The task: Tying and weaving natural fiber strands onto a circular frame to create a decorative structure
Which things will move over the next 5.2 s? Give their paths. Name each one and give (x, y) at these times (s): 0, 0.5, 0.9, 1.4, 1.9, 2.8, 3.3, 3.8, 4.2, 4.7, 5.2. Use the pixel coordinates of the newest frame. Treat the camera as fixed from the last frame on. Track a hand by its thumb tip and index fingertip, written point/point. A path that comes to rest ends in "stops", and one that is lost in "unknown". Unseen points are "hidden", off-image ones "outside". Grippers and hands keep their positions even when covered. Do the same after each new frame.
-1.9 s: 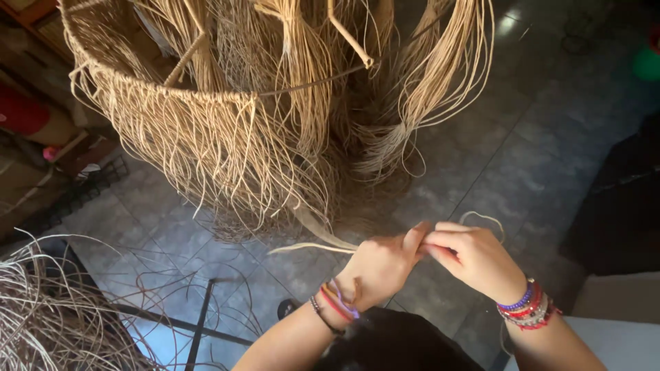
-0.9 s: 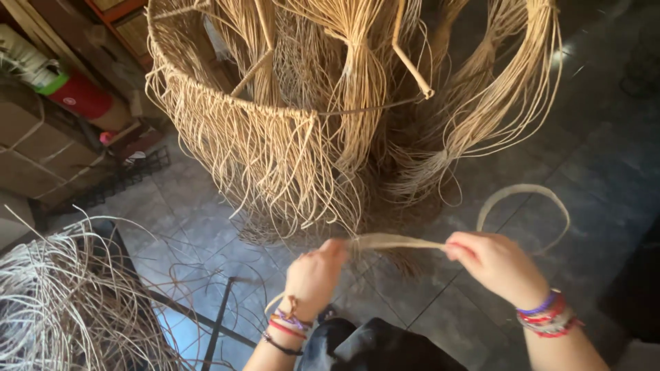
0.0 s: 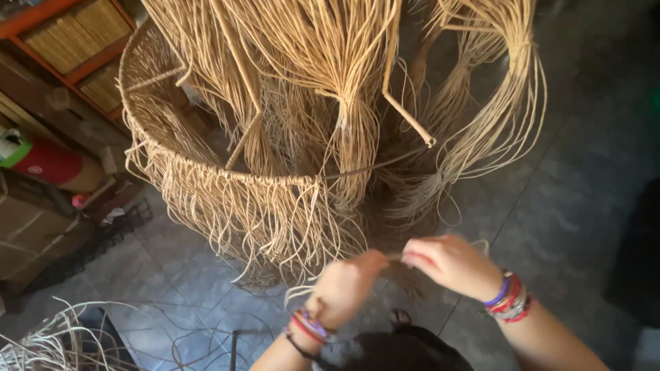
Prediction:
long tan fiber strand: (395, 257) (391, 222) (416, 190) (377, 170) (393, 182) (394, 181) (393, 188) (394, 188) (391, 194) (387, 190) (386, 192)
left hand: (375, 271)/(381, 270) (328, 233)/(332, 233) (342, 235)/(343, 227) (381, 198)/(360, 172) (420, 229)/(409, 229) (414, 219)/(406, 219) (411, 220)/(415, 226) (417, 235)/(412, 247) (416, 234)/(414, 229) (417, 211)/(407, 215) (400, 224)/(393, 228)
right hand: (408, 262)/(412, 265) (440, 223)/(444, 230) (439, 190)/(435, 187) (377, 163)/(380, 163) (410, 215)/(396, 199) (408, 204)/(410, 204) (408, 192)/(401, 188) (410, 194)/(405, 188) (406, 197)/(400, 190) (403, 200)/(398, 194) (398, 201)/(393, 196)

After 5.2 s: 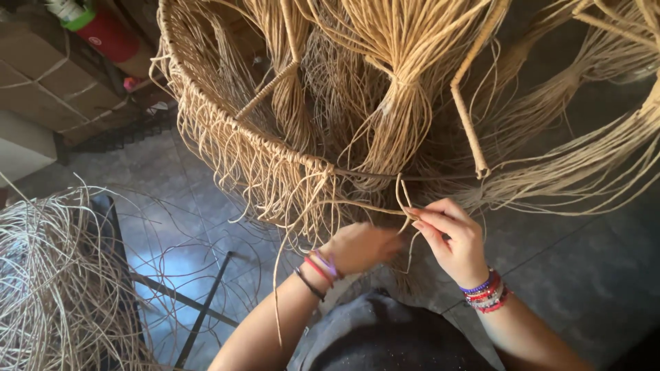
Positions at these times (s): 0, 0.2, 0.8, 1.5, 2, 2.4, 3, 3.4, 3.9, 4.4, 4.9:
long tan fiber strand: (403, 202) (400, 207) (382, 190) (372, 182) (364, 187) (358, 194) (339, 187) hidden hidden hidden hidden
left hand: (404, 243)/(395, 242) (371, 252)/(366, 224) (336, 118)/(341, 155) (316, 109)/(332, 142) (326, 202)/(338, 233) (318, 212)/(324, 244) (289, 243)/(300, 261) (148, 308)/(170, 314) outside outside outside
right hand: (412, 220)/(408, 211) (402, 224)/(400, 217) (401, 218)/(391, 214) (394, 232)/(383, 232) (389, 216)/(385, 202) (386, 186)/(391, 181) (359, 216)/(345, 193) (226, 329)/(195, 319) outside (40, 346)/outside (62, 314)/(22, 313)

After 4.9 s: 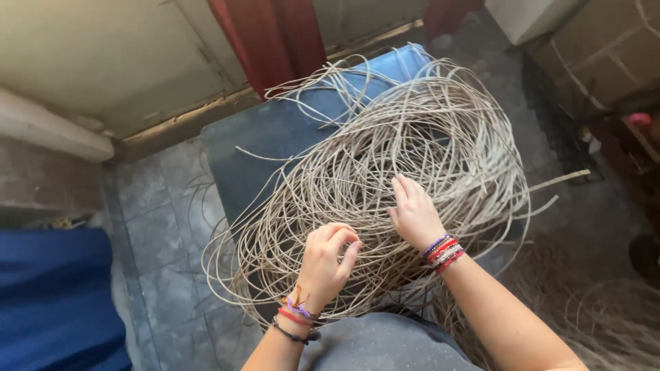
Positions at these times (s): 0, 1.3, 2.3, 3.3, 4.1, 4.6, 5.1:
long tan fiber strand: hidden hidden (286, 289) (319, 346) outside outside (334, 357)
left hand: (360, 242)/(358, 245) (291, 267)/(293, 265) (248, 258)/(251, 266) (328, 289)/(342, 310) (343, 308)/(337, 328) (343, 322)/(328, 338) (328, 291)/(329, 300)
right hand: (388, 210)/(393, 180) (331, 243)/(314, 233) (314, 301)/(312, 288) outside outside outside outside

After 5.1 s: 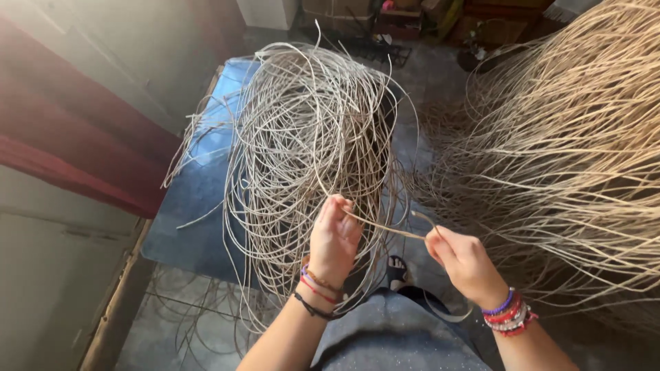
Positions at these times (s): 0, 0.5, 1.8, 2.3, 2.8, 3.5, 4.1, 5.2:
long tan fiber strand: (387, 228) (409, 240) (402, 218) (455, 247) (558, 333) outside outside outside
left hand: (340, 202)/(347, 205) (398, 247)/(409, 229) (412, 220)/(424, 235) (413, 196)/(426, 214) (547, 263)/(562, 276) outside outside outside
right hand: (433, 236)/(430, 253) (428, 245)/(425, 268) (450, 242)/(431, 250) (483, 272)/(461, 282) (557, 335)/(520, 333) outside outside outside

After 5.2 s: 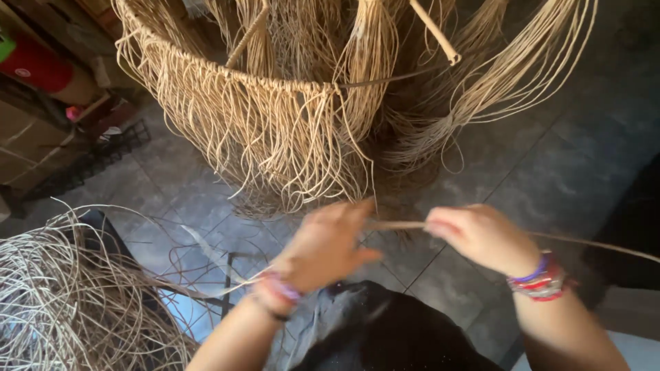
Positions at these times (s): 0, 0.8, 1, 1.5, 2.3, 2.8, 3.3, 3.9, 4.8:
long tan fiber strand: (402, 225) (402, 199) (403, 189) (409, 137) (437, 99) (395, 89) (416, 91) (415, 97) (413, 105)
left hand: (379, 254)/(371, 206) (370, 211)/(364, 214) (384, 205)/(384, 179) (373, 143)/(371, 141) (382, 134)/(373, 118) (400, 110)/(383, 92) (436, 104)/(432, 111) (434, 127)/(427, 117) (429, 143)/(428, 125)
right hand: (432, 230)/(432, 234) (434, 203)/(438, 212) (428, 189)/(428, 191) (453, 135)/(430, 130) (465, 85)/(450, 87) (407, 85)/(402, 74) (434, 132)/(425, 123) (430, 114)/(426, 117) (427, 119)/(420, 111)

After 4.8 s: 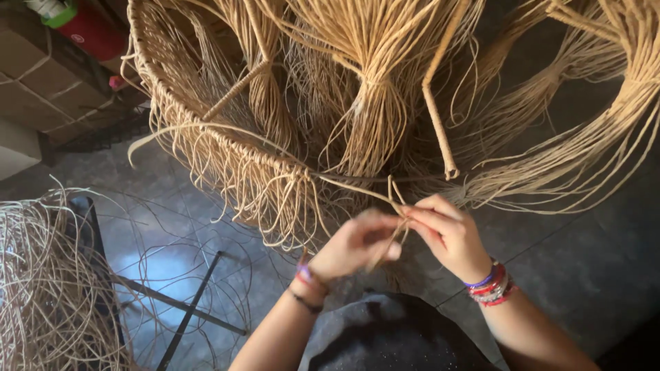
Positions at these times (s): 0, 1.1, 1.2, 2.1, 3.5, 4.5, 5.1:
long tan fiber strand: (396, 200) (390, 200) (390, 202) (381, 201) (350, 196) (346, 183) (332, 186)
left hand: (400, 250)/(407, 225) (402, 239)/(403, 250) (389, 246)/(392, 255) (377, 240)/(372, 255) (310, 142)/(333, 149) (307, 109)/(317, 123) (291, 190)/(308, 223)
right hand: (407, 220)/(401, 209) (405, 219)/(396, 214) (405, 218)/(396, 213) (391, 216)/(386, 217) (369, 223)/(360, 227) (371, 237)/(367, 235) (349, 218)/(353, 204)

